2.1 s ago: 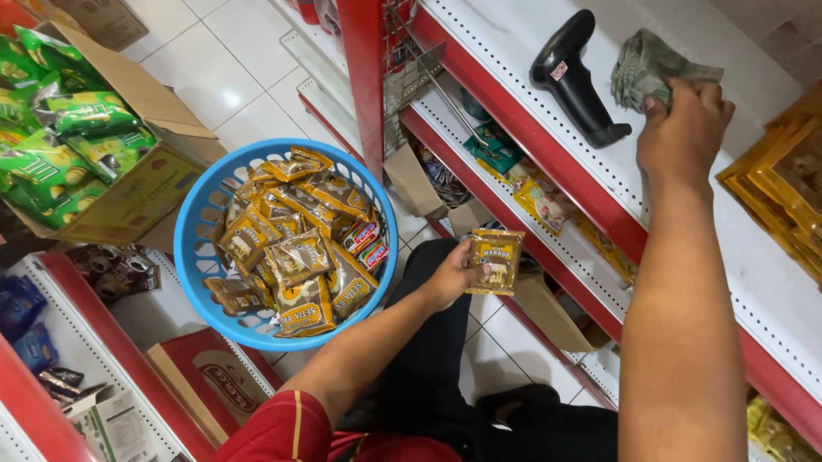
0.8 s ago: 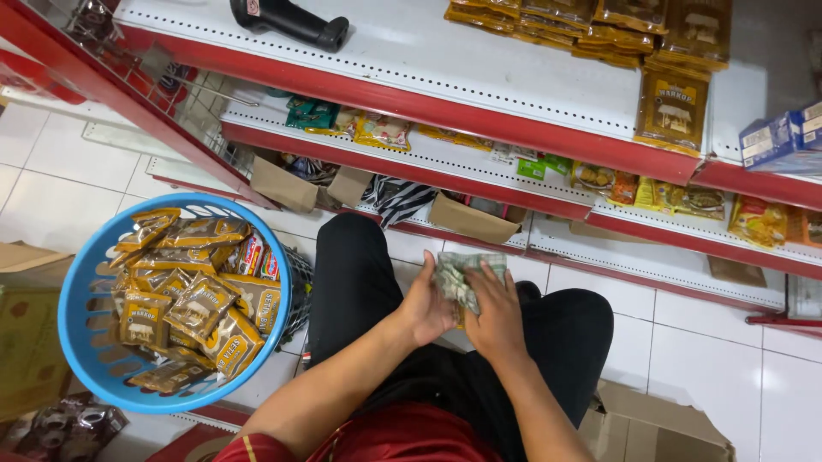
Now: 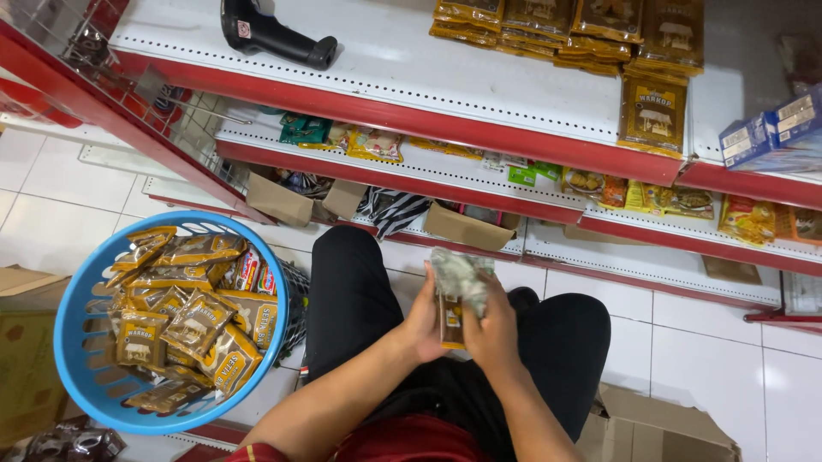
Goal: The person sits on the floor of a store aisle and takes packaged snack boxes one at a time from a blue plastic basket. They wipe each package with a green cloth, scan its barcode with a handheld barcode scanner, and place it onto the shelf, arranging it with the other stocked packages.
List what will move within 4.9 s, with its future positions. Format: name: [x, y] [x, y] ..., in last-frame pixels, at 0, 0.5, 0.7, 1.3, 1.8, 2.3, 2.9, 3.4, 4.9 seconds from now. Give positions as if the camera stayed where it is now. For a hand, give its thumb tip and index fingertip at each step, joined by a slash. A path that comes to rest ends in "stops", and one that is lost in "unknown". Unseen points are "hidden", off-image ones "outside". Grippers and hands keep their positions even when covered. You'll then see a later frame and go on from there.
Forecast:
green checked cloth: [460, 277] [407, 217] [397, 79] [383, 69] stops
black handheld barcode scanner: [270, 33] [270, 33] [270, 33] [270, 33] [344, 175] [417, 238] [346, 161] [259, 17] [269, 15]
brown and gold snack packet: [451, 321] [356, 231] [351, 218] [358, 213] [357, 211] [374, 207] [372, 212] [370, 210] [644, 185]
left hand: [425, 260]/[480, 275] [339, 211]/[367, 212] [356, 227]/[358, 203] [354, 214]/[357, 200] [369, 226]/[362, 202] [380, 231]/[374, 202] [380, 221]/[375, 199] [377, 222]/[373, 202] [584, 192]/[589, 169]
right hand: [471, 297]/[476, 275] [429, 238]/[429, 211] [414, 117]/[406, 73] [292, 70]/[286, 3] [347, 209]/[346, 169] [413, 263]/[420, 245] [352, 200]/[362, 147] [277, 62]/[278, 12] [651, 204]/[675, 172]

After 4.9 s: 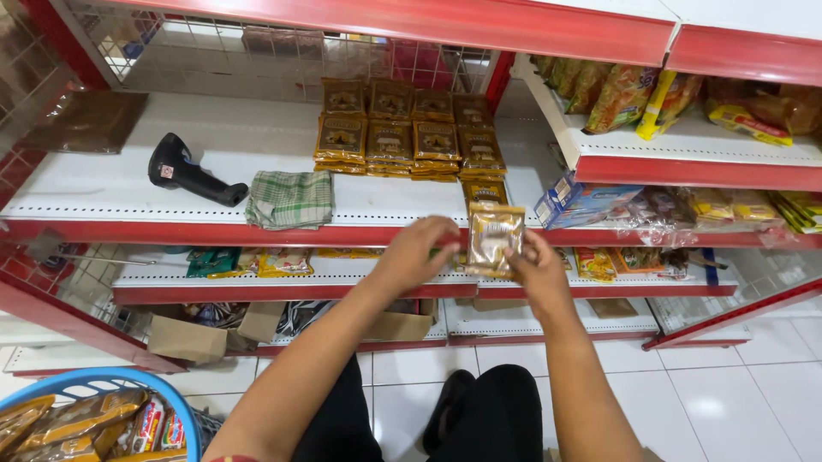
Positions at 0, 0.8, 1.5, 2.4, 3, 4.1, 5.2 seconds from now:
brown and gold snack packet: [495, 240] [480, 188] [480, 187] [474, 190] stops
left hand: [456, 252]/[454, 236] [442, 216]/[434, 199] [442, 215]/[433, 198] [417, 201]/[424, 185] [409, 193]/[414, 176] [347, 275]/[342, 255] [152, 398]/[125, 409]
right hand: [505, 252]/[515, 230] [469, 208]/[486, 187] [465, 200]/[483, 184] [418, 235]/[421, 212] [414, 195]/[418, 188] [399, 225]/[413, 201] [278, 375]/[287, 363]

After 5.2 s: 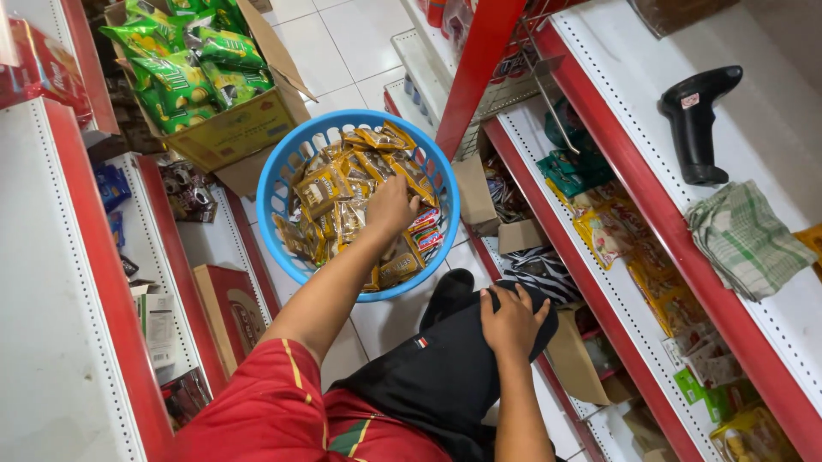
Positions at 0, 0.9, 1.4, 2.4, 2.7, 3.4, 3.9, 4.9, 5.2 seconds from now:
green checked cloth: [749, 239] [749, 239] [746, 225] [565, 408] [603, 416] outside [547, 374] [742, 230] [742, 230]
black handheld barcode scanner: [694, 122] [694, 122] [694, 122] [694, 122] [694, 122] [694, 122] [694, 122] [694, 122] [670, 128]
brown and gold snack packet: [317, 193] [312, 193] [496, 279] [532, 412] [566, 429] [572, 384] [575, 326] [545, 256] [545, 259]
left hand: [417, 199]/[401, 186] [320, 192]/[299, 181] [486, 284]/[491, 259] [528, 442]/[551, 417] [565, 407]/[570, 416] [575, 357]/[584, 367] [559, 279]/[594, 315] [537, 260]/[543, 250] [539, 269]/[545, 252]
right hand: [483, 291]/[492, 289] [480, 302]/[488, 299] [670, 246]/[728, 232] [561, 428]/[586, 407] [589, 430]/[604, 415] outside [552, 393]/[558, 369] [664, 153]/[735, 118] [645, 187]/[701, 146]

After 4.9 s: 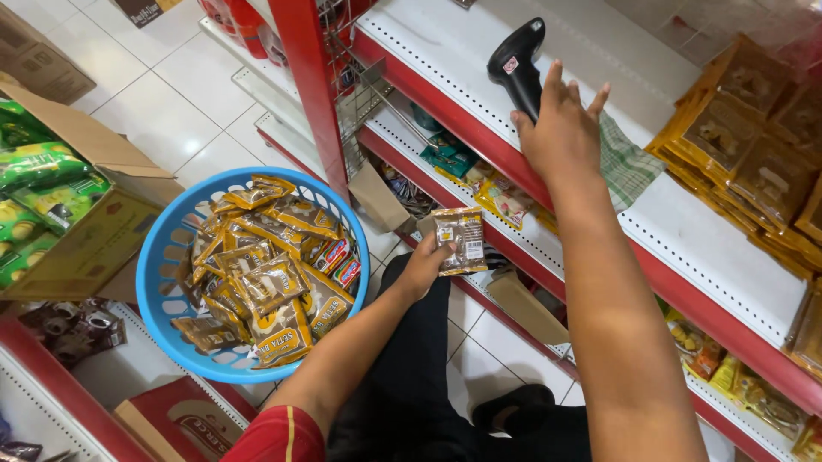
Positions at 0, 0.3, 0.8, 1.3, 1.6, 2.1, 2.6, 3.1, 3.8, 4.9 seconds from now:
black handheld barcode scanner: [519, 72] [506, 93] [507, 300] [515, 178] [485, 67] [511, 48] [541, 84] stops
brown and gold snack packet: [460, 241] [460, 244] [474, 249] [474, 262] [484, 263] [495, 289] [553, 342] [720, 436] outside outside
left hand: [456, 246]/[459, 233] [460, 254]/[461, 235] [474, 268]/[473, 242] [486, 273]/[488, 243] [490, 269]/[498, 247] [514, 275]/[522, 264] [558, 343]/[547, 333] [689, 438]/[677, 404] [768, 324]/[772, 307] [760, 377]/[819, 344]
right hand: [518, 113]/[562, 62] [508, 154]/[537, 102] [502, 333]/[505, 319] [500, 215]/[540, 176] [477, 111]/[507, 66] [469, 115]/[512, 70] [566, 374]/[573, 352] [733, 461]/[762, 434] [817, 367]/outside [810, 392]/outside

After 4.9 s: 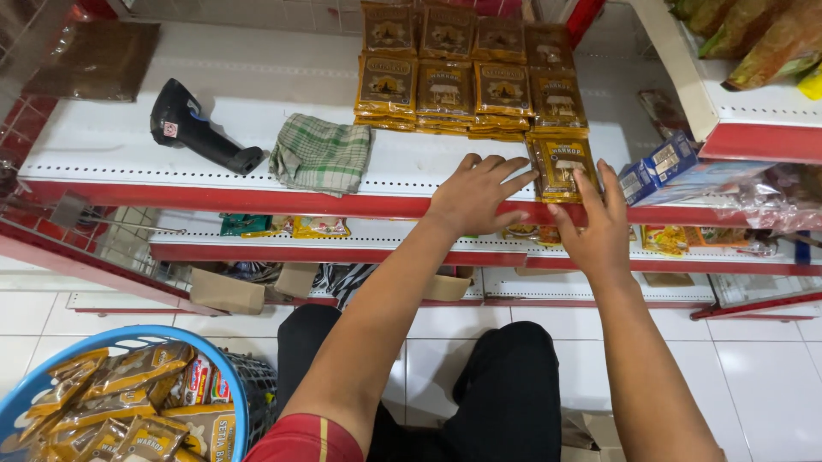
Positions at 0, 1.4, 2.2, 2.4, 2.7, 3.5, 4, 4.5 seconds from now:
green checked cloth: [321, 154] [321, 154] [321, 154] [321, 154] [321, 154] [321, 154] [333, 167] [371, 300]
brown and gold snack packet: [149, 445] [149, 445] [149, 445] [149, 445] [146, 418] [257, 366] [326, 335] [357, 338]
left hand: [522, 219]/[535, 169] [526, 211]/[522, 170] [215, 404]/[216, 403] [151, 441]/[142, 439] [169, 421]/[117, 416] [263, 368]/[240, 347] [334, 371]/[308, 313] [359, 379]/[323, 317]
right hand: [551, 206]/[577, 171] [548, 233]/[572, 205] [278, 326]/[264, 303] [266, 344]/[257, 307] [275, 343]/[273, 321] [286, 283]/[290, 277] [368, 201]/[350, 168] [392, 317]/[384, 292]

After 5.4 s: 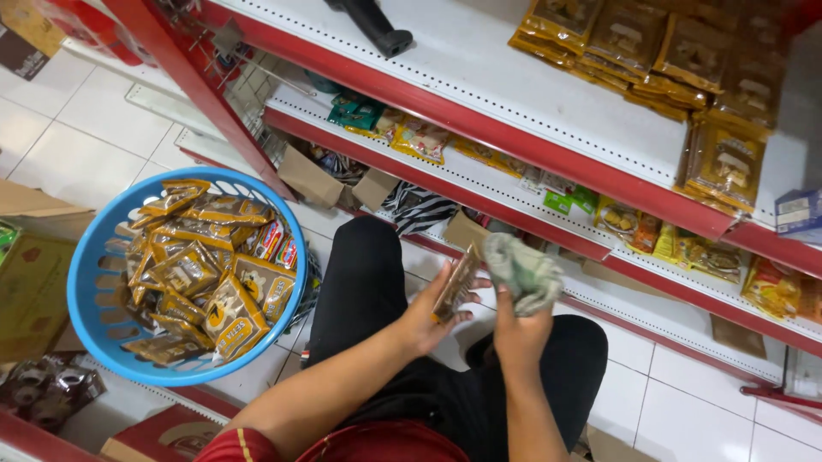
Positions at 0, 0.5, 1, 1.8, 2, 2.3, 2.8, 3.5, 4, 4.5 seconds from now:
green checked cloth: [521, 272] [450, 267] [454, 59] [463, 74] stops
black handheld barcode scanner: [370, 19] [370, 19] [370, 19] [339, 120] [396, 220] [402, 228] [332, 26] [361, 10] stops
brown and gold snack packet: [456, 282] [413, 230] [377, 217] [375, 206] [374, 207] [377, 207] [374, 214] [405, 210] [553, 285] [763, 226]
left hand: [446, 264]/[471, 259] [379, 217]/[434, 207] [377, 212]/[385, 200] [374, 207]/[376, 193] [377, 212]/[372, 192] [383, 217]/[378, 194] [365, 204]/[388, 189] [395, 216]/[413, 210] [524, 306]/[539, 275] [719, 246]/[725, 193]
right hand: [506, 288]/[526, 270] [440, 287]/[459, 259] [450, 95]/[466, 48] [364, 163]/[380, 107] [400, 244]/[414, 221] [404, 250]/[418, 232] [345, 72]/[360, 12] [395, 222]/[417, 178] [562, 304]/[560, 288] [762, 248]/[793, 223]

